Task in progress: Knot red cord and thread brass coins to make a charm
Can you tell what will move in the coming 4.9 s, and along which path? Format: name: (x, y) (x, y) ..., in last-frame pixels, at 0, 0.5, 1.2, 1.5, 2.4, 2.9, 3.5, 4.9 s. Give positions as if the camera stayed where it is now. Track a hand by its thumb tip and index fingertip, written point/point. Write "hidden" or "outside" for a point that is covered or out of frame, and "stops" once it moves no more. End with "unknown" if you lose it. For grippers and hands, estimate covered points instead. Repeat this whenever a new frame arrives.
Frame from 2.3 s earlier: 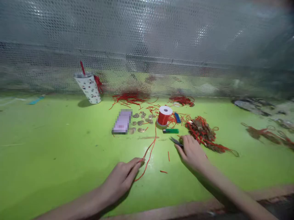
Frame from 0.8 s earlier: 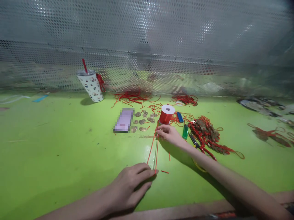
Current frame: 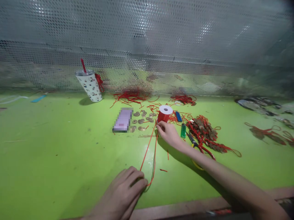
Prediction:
yellow and red handled scissors: (195, 145) (195, 145) (195, 145) (195, 145) (195, 145) (195, 145) (195, 145) (198, 150)
length of red cord: (150, 162) (153, 163) (152, 168) (152, 170) (153, 170) (154, 167) (153, 168) (153, 175)
left hand: (140, 186)/(149, 188) (147, 197)/(157, 188) (141, 204)/(148, 208) (144, 215)/(150, 216) unknown
right hand: (158, 126)/(157, 129) (164, 125)/(162, 126) (162, 129)/(161, 132) (157, 129)/(157, 134) (159, 125)/(158, 127) (155, 130)/(153, 132) (155, 131)/(153, 134) (201, 156)/(207, 161)

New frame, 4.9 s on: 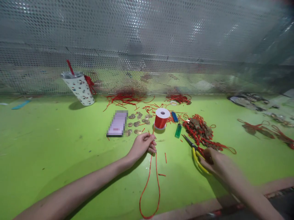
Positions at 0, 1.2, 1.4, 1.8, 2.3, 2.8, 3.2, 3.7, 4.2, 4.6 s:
yellow and red handled scissors: (196, 150) (167, 132) (167, 132) (167, 133) (175, 139) (198, 152) (202, 153) stops
length of red cord: (152, 180) (152, 177) (153, 177) (153, 177) (152, 181) (154, 182) (157, 184) (144, 164) (150, 167) (153, 166)
left hand: (158, 135)/(155, 140) (156, 134)/(154, 139) (156, 134)/(155, 139) (155, 134)/(155, 139) (157, 135)/(156, 138) (155, 132)/(155, 139) (142, 136)/(143, 149) (118, 162)/(121, 174) (154, 214)/outside (165, 218)/(159, 215)
right hand: (199, 156)/(205, 160) (160, 140)/(172, 139) (160, 139)/(170, 140) (160, 139)/(167, 141) (172, 142)/(178, 144) (196, 147)/(199, 148) (147, 150)/(149, 162) (166, 152)/(168, 159) (149, 137)/(153, 140) (147, 137)/(150, 138)

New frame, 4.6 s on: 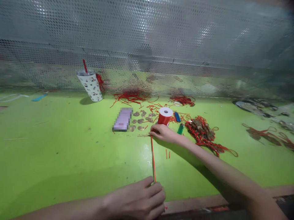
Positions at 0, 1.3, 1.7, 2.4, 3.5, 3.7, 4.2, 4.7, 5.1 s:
spool of red cord: (164, 117) (164, 117) (164, 117) (164, 117) (166, 118) (165, 124) (156, 122) (167, 117) (174, 110)
length of red cord: (153, 160) (153, 170) stops
length of red cord: hidden hidden hidden hidden hidden hidden hidden (137, 135) (144, 151)
left hand: (163, 209)/(157, 205) (152, 150)/(155, 143) (154, 151)/(153, 146) (154, 152)/(156, 136) (152, 130)/(154, 125) (152, 118)/(158, 116) (149, 127)/(149, 136) (126, 147)/(120, 159) (123, 164)/(126, 165)
right hand: (149, 134)/(152, 135) (151, 129)/(151, 128) (155, 128)/(153, 126) (158, 137)/(156, 139) (162, 114)/(167, 109) (167, 111)/(163, 113) (167, 110)/(161, 118) (176, 106)/(167, 109) (184, 101)/(178, 102)

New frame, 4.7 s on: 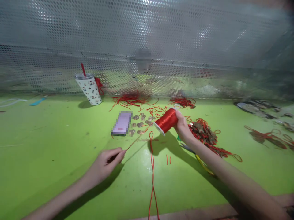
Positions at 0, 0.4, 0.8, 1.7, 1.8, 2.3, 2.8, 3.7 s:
spool of red cord: (167, 121) (174, 113) (160, 120) (178, 117) (179, 117) (168, 117) stops
length of red cord: (137, 139) (143, 156) (160, 140) (145, 154) (142, 156) (145, 168) (145, 170) (149, 160)
left hand: (125, 152)/(119, 166) (122, 171)/(125, 172) (166, 150)/(162, 131) (149, 129)/(147, 143) (144, 133)/(140, 147) (149, 201)/(144, 208) (150, 209)/(152, 205) (147, 189)/(148, 195)
right hand: (176, 110)/(167, 113) (185, 104)/(178, 104) (168, 115)/(166, 116) unknown

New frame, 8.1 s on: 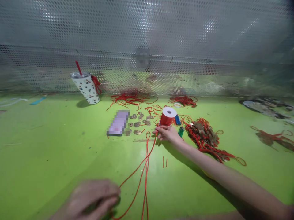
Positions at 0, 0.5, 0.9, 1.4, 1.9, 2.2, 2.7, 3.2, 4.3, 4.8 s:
yellow and red handled scissors: (204, 160) (204, 160) (204, 160) (204, 160) (204, 160) (204, 160) (204, 160) (202, 159) (183, 138) (170, 126)
right hand: (155, 128)/(155, 130) (155, 128)/(155, 130) (169, 124)/(170, 132) (159, 130)/(159, 133) (156, 123)/(156, 129) (157, 124)/(156, 128) (155, 124)/(155, 129) (194, 154)/(194, 153) (175, 141)/(188, 145) (163, 132)/(177, 135)

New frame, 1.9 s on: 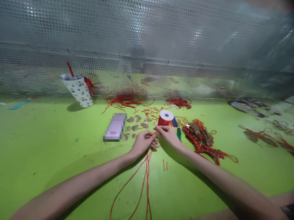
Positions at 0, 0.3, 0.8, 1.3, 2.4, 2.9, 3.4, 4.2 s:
yellow and red handled scissors: (202, 157) (202, 157) (202, 157) (202, 160) (183, 141) (170, 129) stops
left hand: (159, 135)/(156, 138) (159, 134)/(156, 135) (159, 133)/(158, 133) (158, 132)/(155, 134) (158, 130)/(156, 132) (159, 131)/(157, 132) (159, 129)/(157, 131) (159, 131)/(159, 132)
right hand: (155, 126)/(154, 132) (155, 127)/(154, 131) (154, 127)/(153, 132) (193, 155)/(193, 154) (174, 143)/(186, 147) (162, 135)/(176, 137) (160, 134)/(175, 137) (161, 135)/(165, 138)

